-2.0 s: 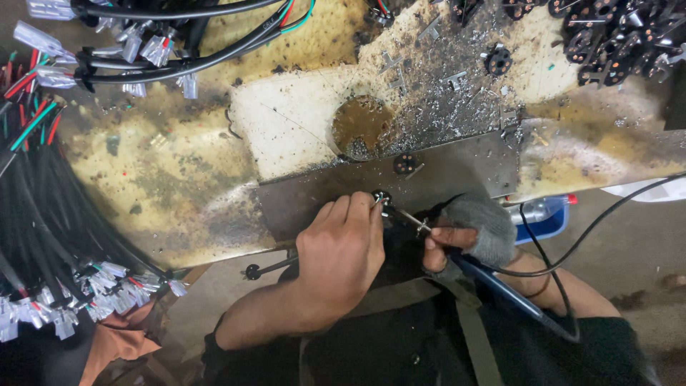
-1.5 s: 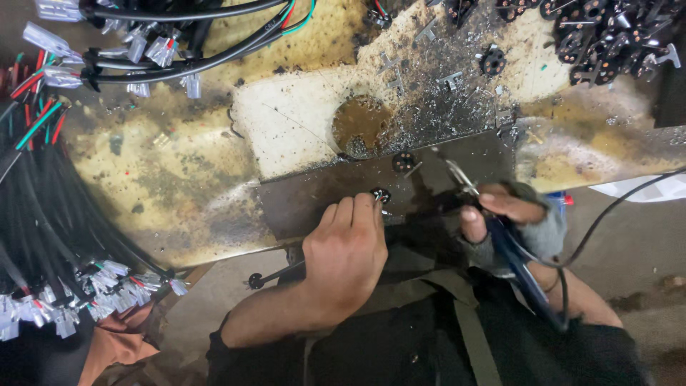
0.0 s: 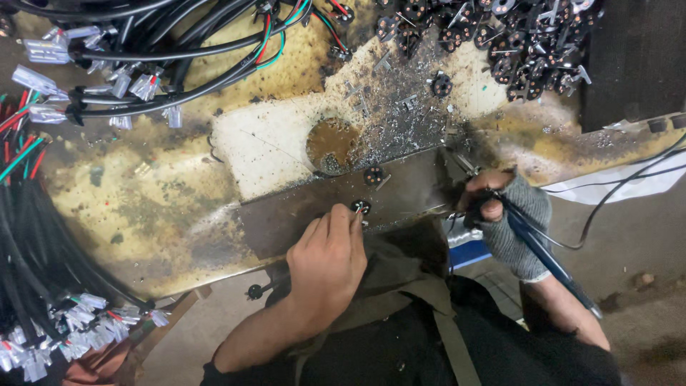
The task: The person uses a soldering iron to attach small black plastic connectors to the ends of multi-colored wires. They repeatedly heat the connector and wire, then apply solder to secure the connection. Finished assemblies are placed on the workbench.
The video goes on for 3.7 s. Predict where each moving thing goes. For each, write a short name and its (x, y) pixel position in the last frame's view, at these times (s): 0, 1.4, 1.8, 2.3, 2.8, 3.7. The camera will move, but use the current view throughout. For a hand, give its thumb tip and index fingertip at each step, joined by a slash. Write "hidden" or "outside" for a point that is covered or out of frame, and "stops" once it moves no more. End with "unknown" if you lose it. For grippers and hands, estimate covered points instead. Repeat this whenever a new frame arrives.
blue-handled soldering iron: (520, 227) (435, 229) (428, 229) (424, 220) (436, 219) (432, 227)
black cable with colored wires and round connector: (295, 271) (347, 243) (275, 282) (200, 38) stops
left hand: (359, 218)/(348, 224) (366, 221)/(351, 221) (299, 272)/(289, 251) (246, 236)/(222, 221) (300, 289)/(271, 278) (315, 298)/(266, 293)
right hand: (479, 206)/(479, 186) (386, 214)/(415, 191) (380, 210)/(408, 191) (383, 198)/(413, 186) (393, 192)/(429, 183) (387, 193)/(423, 185)

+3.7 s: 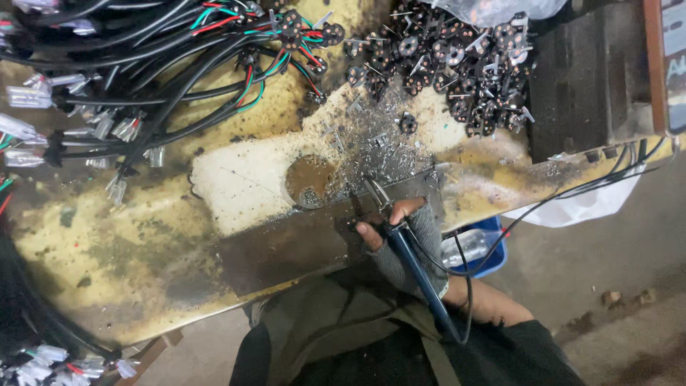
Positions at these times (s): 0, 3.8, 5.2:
blue-handled soldering iron: (407, 255) (418, 238) (425, 252)
right hand: (364, 224)/(396, 216) (371, 225)/(405, 203) (372, 232)/(399, 215)

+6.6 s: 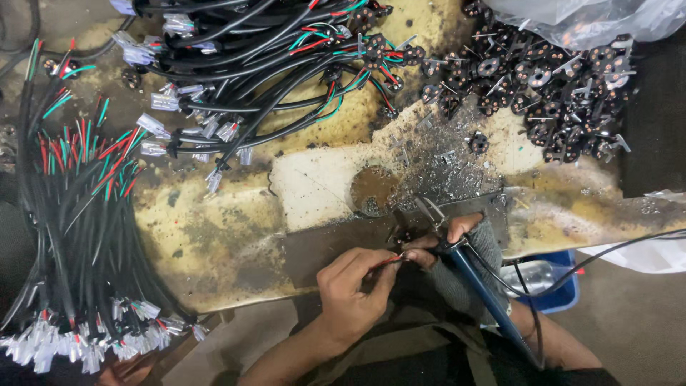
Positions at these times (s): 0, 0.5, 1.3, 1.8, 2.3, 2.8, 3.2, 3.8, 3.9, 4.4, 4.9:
blue-handled soldering iron: (474, 279) (473, 279) (494, 305) (467, 313) (484, 314) (495, 313) (494, 311) (473, 279) (470, 281) (460, 277) (455, 269)
black cable with colored wires: (367, 281) (356, 273) (362, 276) (368, 273) (368, 272) (368, 269) (369, 269) (367, 267) (368, 267) (360, 281) (356, 276)
left hand: (394, 262)/(389, 257) (380, 241)/(375, 234) (396, 261)/(388, 253) (399, 264)/(387, 254) (399, 265)/(386, 256) (401, 263)/(386, 256) (399, 263)/(387, 257) (396, 260)/(381, 257) (396, 260)/(381, 257) (391, 260)/(388, 253) (391, 256)/(391, 250)
right hand: (409, 252)/(439, 240) (416, 249)/(451, 234) (441, 275)/(452, 264) (441, 282)/(443, 291) (453, 278)/(456, 288) (447, 288)/(450, 299) (451, 276)/(457, 273) (409, 255)/(436, 239) (409, 258)/(430, 243) (406, 254)/(426, 236) (401, 249)/(433, 229)

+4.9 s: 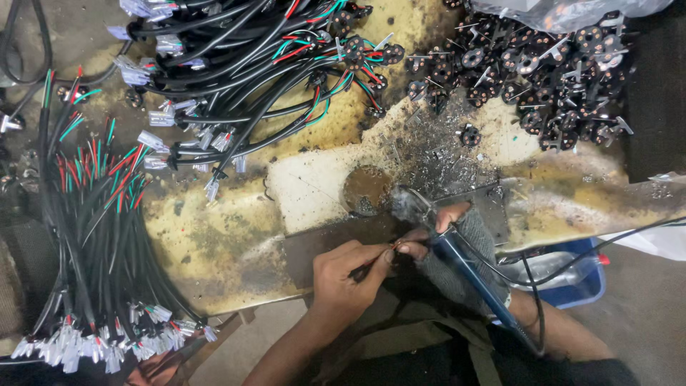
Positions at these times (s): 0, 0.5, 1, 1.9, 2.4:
blue-handled soldering iron: (459, 264) (464, 270) (443, 288) (492, 306) (492, 305)
black cable with colored wires: (357, 274) (350, 234) (362, 286) (369, 271) (370, 270)
left hand: (391, 253)/(391, 247) (369, 214)/(357, 224) (396, 266)/(394, 261) (393, 257)/(381, 259) (394, 255)/(381, 259)
right hand: (404, 246)/(435, 224) (408, 255)/(434, 237) (422, 273)/(421, 252) (433, 286)/(437, 282) (451, 263)/(458, 268)

